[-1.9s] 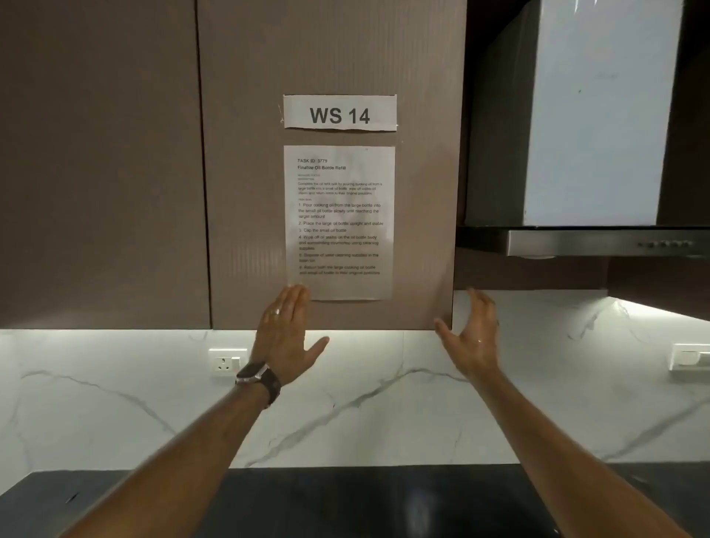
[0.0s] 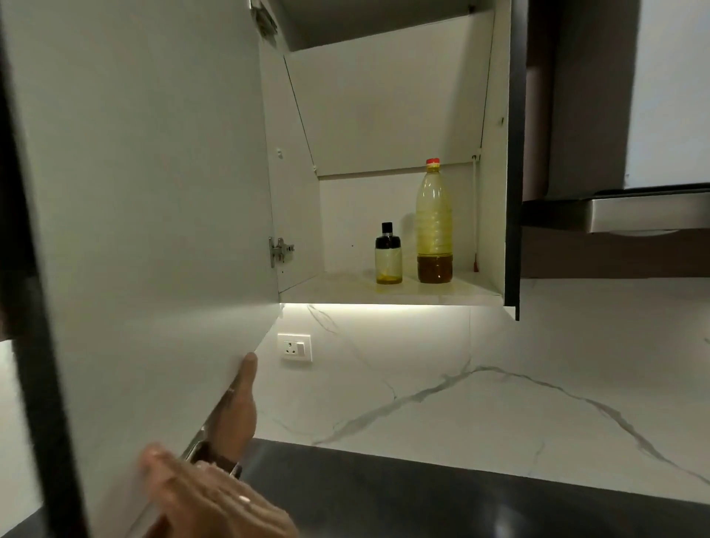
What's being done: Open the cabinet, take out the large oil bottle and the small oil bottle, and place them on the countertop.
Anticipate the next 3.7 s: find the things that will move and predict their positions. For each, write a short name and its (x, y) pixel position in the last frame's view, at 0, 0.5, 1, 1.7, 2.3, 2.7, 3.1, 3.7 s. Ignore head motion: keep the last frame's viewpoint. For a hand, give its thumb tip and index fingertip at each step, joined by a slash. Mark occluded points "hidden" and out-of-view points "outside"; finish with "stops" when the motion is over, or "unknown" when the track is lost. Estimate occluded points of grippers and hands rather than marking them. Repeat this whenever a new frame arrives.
large plastic oil bottle: (435, 225) (435, 225) (435, 225) (435, 225) (433, 225) (435, 242) (430, 429) outside
small glass oil bottle: (388, 261) (388, 261) (388, 261) (388, 261) (388, 263) (368, 294) (349, 465) outside
red bottle cap: (433, 162) (433, 162) (433, 162) (433, 162) (431, 156) (433, 151) (427, 336) outside
black bottle cap: (387, 236) (387, 236) (387, 236) (387, 236) (386, 234) (364, 260) (345, 426) outside

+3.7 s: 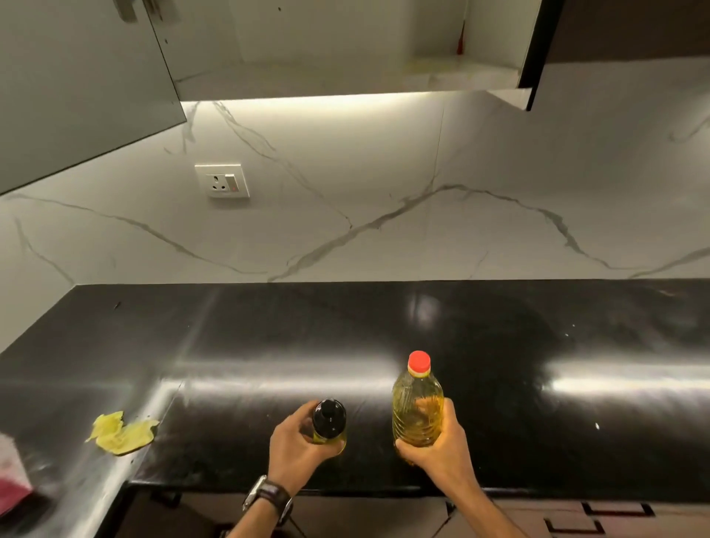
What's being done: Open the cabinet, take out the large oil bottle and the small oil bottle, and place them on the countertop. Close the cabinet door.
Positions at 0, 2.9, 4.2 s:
brown cabinet door with paper labels: (80, 80) hidden outside
large plastic oil bottle: (418, 405) (426, 417) (426, 417)
red bottle cap: (419, 361) (427, 383) (427, 383)

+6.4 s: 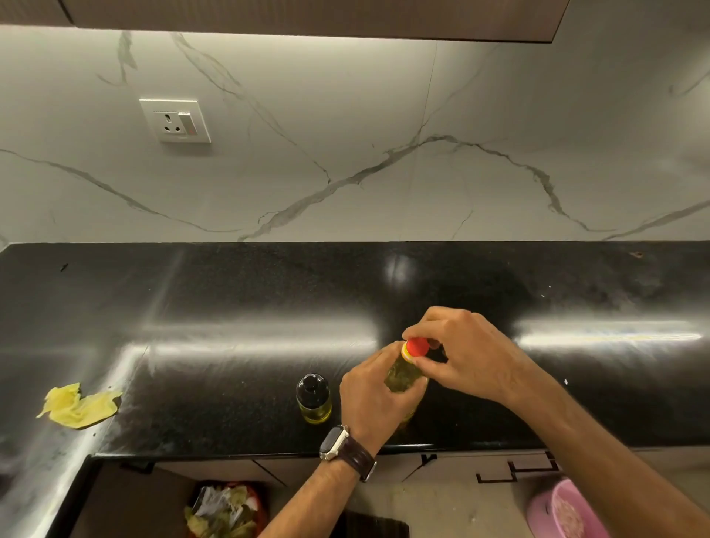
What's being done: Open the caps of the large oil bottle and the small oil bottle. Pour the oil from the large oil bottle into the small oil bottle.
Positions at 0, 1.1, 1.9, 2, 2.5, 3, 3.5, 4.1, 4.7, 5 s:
large plastic oil bottle: (404, 377) (404, 369) (397, 370) (397, 370) (397, 370) (397, 370) (397, 370) (398, 369) (404, 355) (396, 349)
small glass oil bottle: (315, 404) (315, 404) (315, 404) (309, 404) (303, 399) (310, 394) (310, 395) (310, 394) (302, 394) (297, 387)
red bottle cap: (417, 347) (502, 408) stops
black bottle cap: (313, 389) (313, 389) (313, 389) (311, 389) (311, 384) (423, 429) (460, 407) stops
left hand: (430, 372)/(411, 339) (422, 362)/(402, 330) (323, 436)/(294, 405) (324, 423)/(293, 390) (319, 400)/(307, 377) (330, 408)/(304, 377) (329, 410)/(304, 377) (330, 409)/(305, 377) (323, 407)/(301, 376) (321, 397)/(301, 370)
right hand: (408, 354)/(399, 333) (490, 414)/(506, 398) (309, 407)/(325, 399) (300, 387)/(324, 377) (295, 376)/(316, 371) (409, 419)/(425, 424) (448, 399)/(465, 401) (377, 409)/(417, 357) (383, 377)/(405, 331) (389, 382)/(397, 327)

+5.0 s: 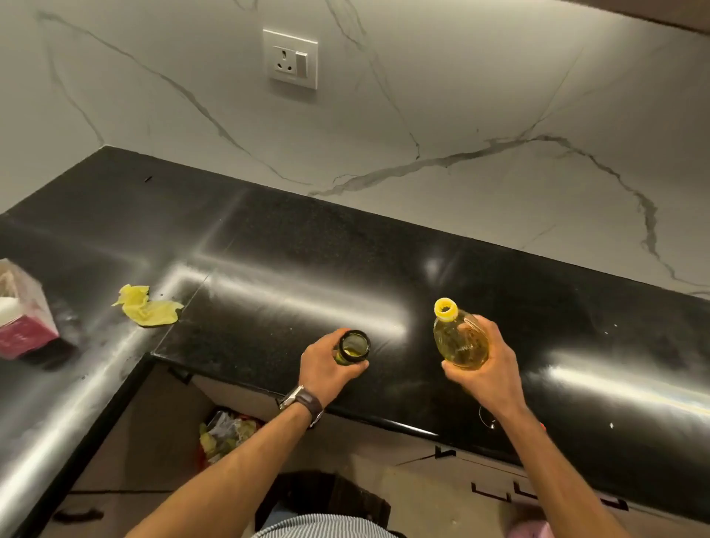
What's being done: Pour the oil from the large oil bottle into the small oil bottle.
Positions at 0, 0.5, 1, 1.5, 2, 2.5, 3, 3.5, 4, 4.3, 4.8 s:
large plastic oil bottle: (461, 341) (444, 358) (441, 362) (439, 360) (443, 357) (446, 354) (447, 352) (448, 351) stops
right hand: (441, 370)/(464, 320) (428, 387)/(437, 328) (420, 386)/(430, 328) (421, 384)/(430, 328) (425, 381)/(431, 325) (430, 378)/(433, 323) (433, 375)/(433, 323) (433, 374)/(433, 322) stops

